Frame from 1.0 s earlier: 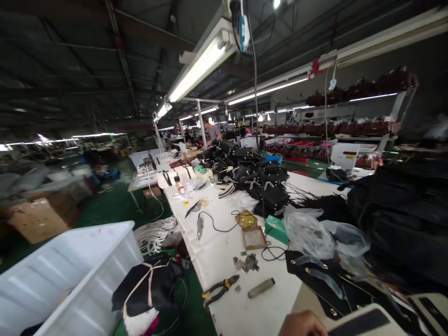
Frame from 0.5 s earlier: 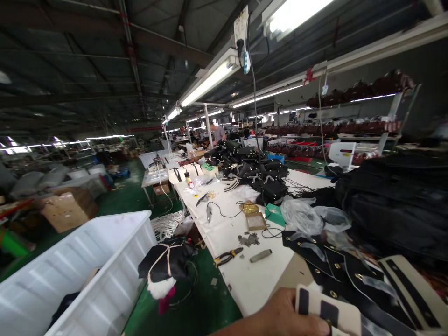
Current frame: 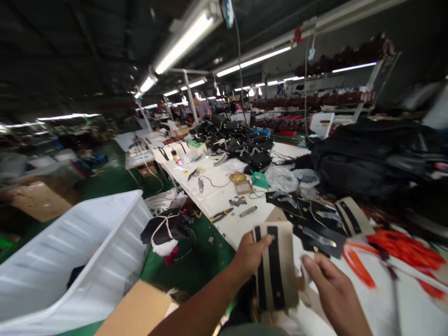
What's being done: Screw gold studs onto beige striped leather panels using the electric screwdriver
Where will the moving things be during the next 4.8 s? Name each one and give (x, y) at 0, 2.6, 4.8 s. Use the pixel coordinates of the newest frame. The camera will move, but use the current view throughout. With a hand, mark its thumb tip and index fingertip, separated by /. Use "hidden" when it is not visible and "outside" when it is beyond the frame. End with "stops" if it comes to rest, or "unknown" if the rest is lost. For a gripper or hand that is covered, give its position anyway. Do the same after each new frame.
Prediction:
beige striped leather panel: (276, 266) (277, 247) hidden
strip of adhesive tape with paper backing: (305, 273) (316, 289) (289, 261)
left hand: (275, 238)/(277, 237) (283, 259)/(282, 255) (292, 281)/(287, 263)
right hand: (304, 261)/(305, 279) (314, 273)/(317, 291) (290, 250)/(295, 275)

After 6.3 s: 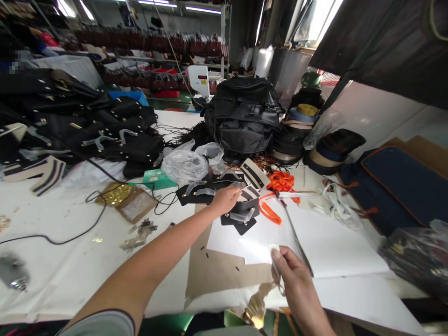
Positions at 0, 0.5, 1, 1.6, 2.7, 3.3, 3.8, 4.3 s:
beige striped leather panel: (248, 193) (258, 263) (282, 311) (269, 299) (263, 289) (266, 295) (240, 303) hidden
strip of adhesive tape with paper backing: (275, 266) (251, 295) outside outside outside outside outside outside
left hand: (239, 193)/(244, 191) (230, 281)/(234, 269) outside/(256, 304) (258, 317)/(244, 295) outside/(271, 308) outside/(288, 324) outside/(247, 325) outside
right hand: (275, 249)/(275, 267) (246, 284)/(249, 292) outside outside outside outside outside outside

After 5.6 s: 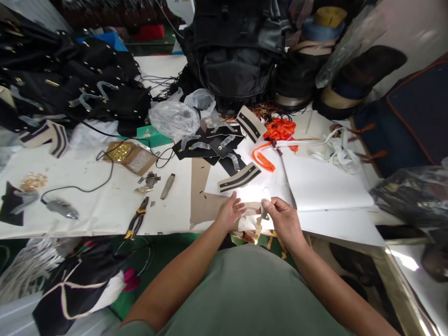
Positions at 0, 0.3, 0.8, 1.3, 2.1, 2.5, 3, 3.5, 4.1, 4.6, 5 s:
beige striped leather panel: (239, 177) (239, 179) (233, 212) (236, 242) (239, 231) (238, 238) (237, 230) (225, 207) (217, 206) (157, 257) hidden
strip of adhesive tape with paper backing: (264, 209) (259, 218) (240, 226) (234, 245) (254, 251) (263, 253) (260, 244) (259, 262) (257, 260) (225, 313) (223, 285)
left hand: (237, 192)/(239, 197) (227, 184)/(225, 186) (216, 212)/(219, 206) (228, 260)/(226, 237) (225, 225)/(219, 220) (229, 235)/(222, 223) (251, 257)/(250, 246) (254, 257)/(251, 242) (252, 254)/(243, 239) (188, 261)/(181, 263) unknown
right hand: (264, 202)/(265, 213) (257, 207)/(263, 222) (235, 223)/(244, 229) (229, 244)/(242, 246) (249, 311)/(253, 312) (261, 249)/(265, 256) (256, 242)/(260, 246) (255, 252)/(269, 259) (252, 261)/(266, 267) (228, 324)/(244, 319) (223, 281)/(236, 282)

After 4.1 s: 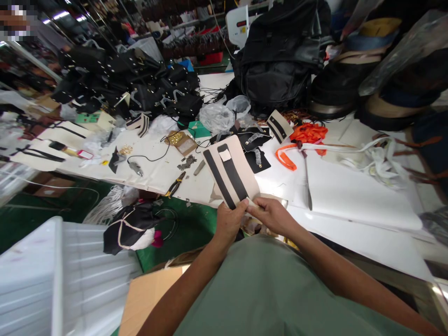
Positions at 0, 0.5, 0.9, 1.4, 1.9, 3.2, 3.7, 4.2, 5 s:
beige striped leather panel: (232, 172) (183, 202) hidden hidden hidden hidden hidden hidden hidden
beige striped leather panel with black back: (258, 160) (258, 160) (258, 160) (258, 160) (258, 160) (260, 171) (251, 181) (248, 195) (240, 184)
strip of adhesive tape with paper backing: (252, 209) (221, 231) (223, 218) (242, 194) (266, 178) (278, 192) (264, 188) (257, 214) (252, 217)
left hand: (248, 200)/(245, 194) (203, 209)/(198, 210) unknown
right hand: (248, 206)/(259, 218) (221, 235)/(233, 242) (224, 214)/(233, 221) (242, 190)/(245, 192) (269, 170)/(268, 182) (280, 181)/(278, 193) (267, 179)/(263, 189) (253, 187)/(257, 198) (257, 208)/(259, 218)

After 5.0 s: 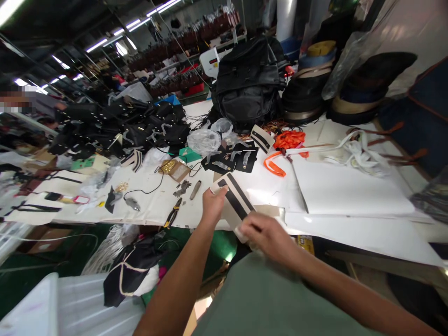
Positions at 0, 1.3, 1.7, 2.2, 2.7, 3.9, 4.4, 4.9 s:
beige striped leather panel with black back: (234, 201) (249, 226) (247, 226) (232, 195) (238, 190) (225, 179) (210, 186) hidden
strip of adhesive tape with paper backing: (242, 234) (269, 239) (274, 249) (262, 234) (254, 229) (255, 217) (237, 251) (241, 212)
left hand: (231, 186)/(227, 184) (254, 241)/(257, 232) (255, 244)/(257, 241) (242, 221)/(248, 218) (253, 222)/(253, 220) (248, 206)/(244, 201) (219, 206)/(214, 205) unknown
right hand: (245, 225)/(249, 234) (266, 233)/(265, 237) (272, 248)/(266, 243) (261, 231)/(270, 244) (252, 226)/(262, 239) (249, 216)/(257, 226) (241, 247)/(254, 256) (236, 209)/(241, 214)

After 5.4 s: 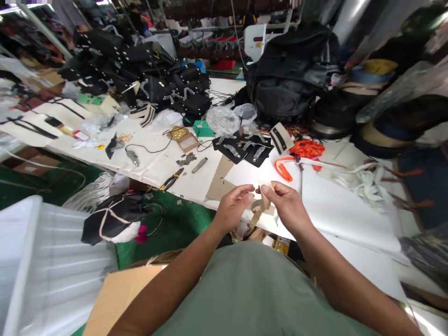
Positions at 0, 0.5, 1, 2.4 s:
strip of adhesive tape with paper backing: (263, 198) (264, 196) (253, 187) (256, 168)
left hand: (252, 196)/(254, 189) (259, 195)/(258, 185) (256, 189)/(256, 190) (230, 160)/(235, 149)
right hand: (263, 187)/(264, 197) (267, 188)/(263, 200) (253, 182)/(255, 193) (259, 161)/(257, 173)

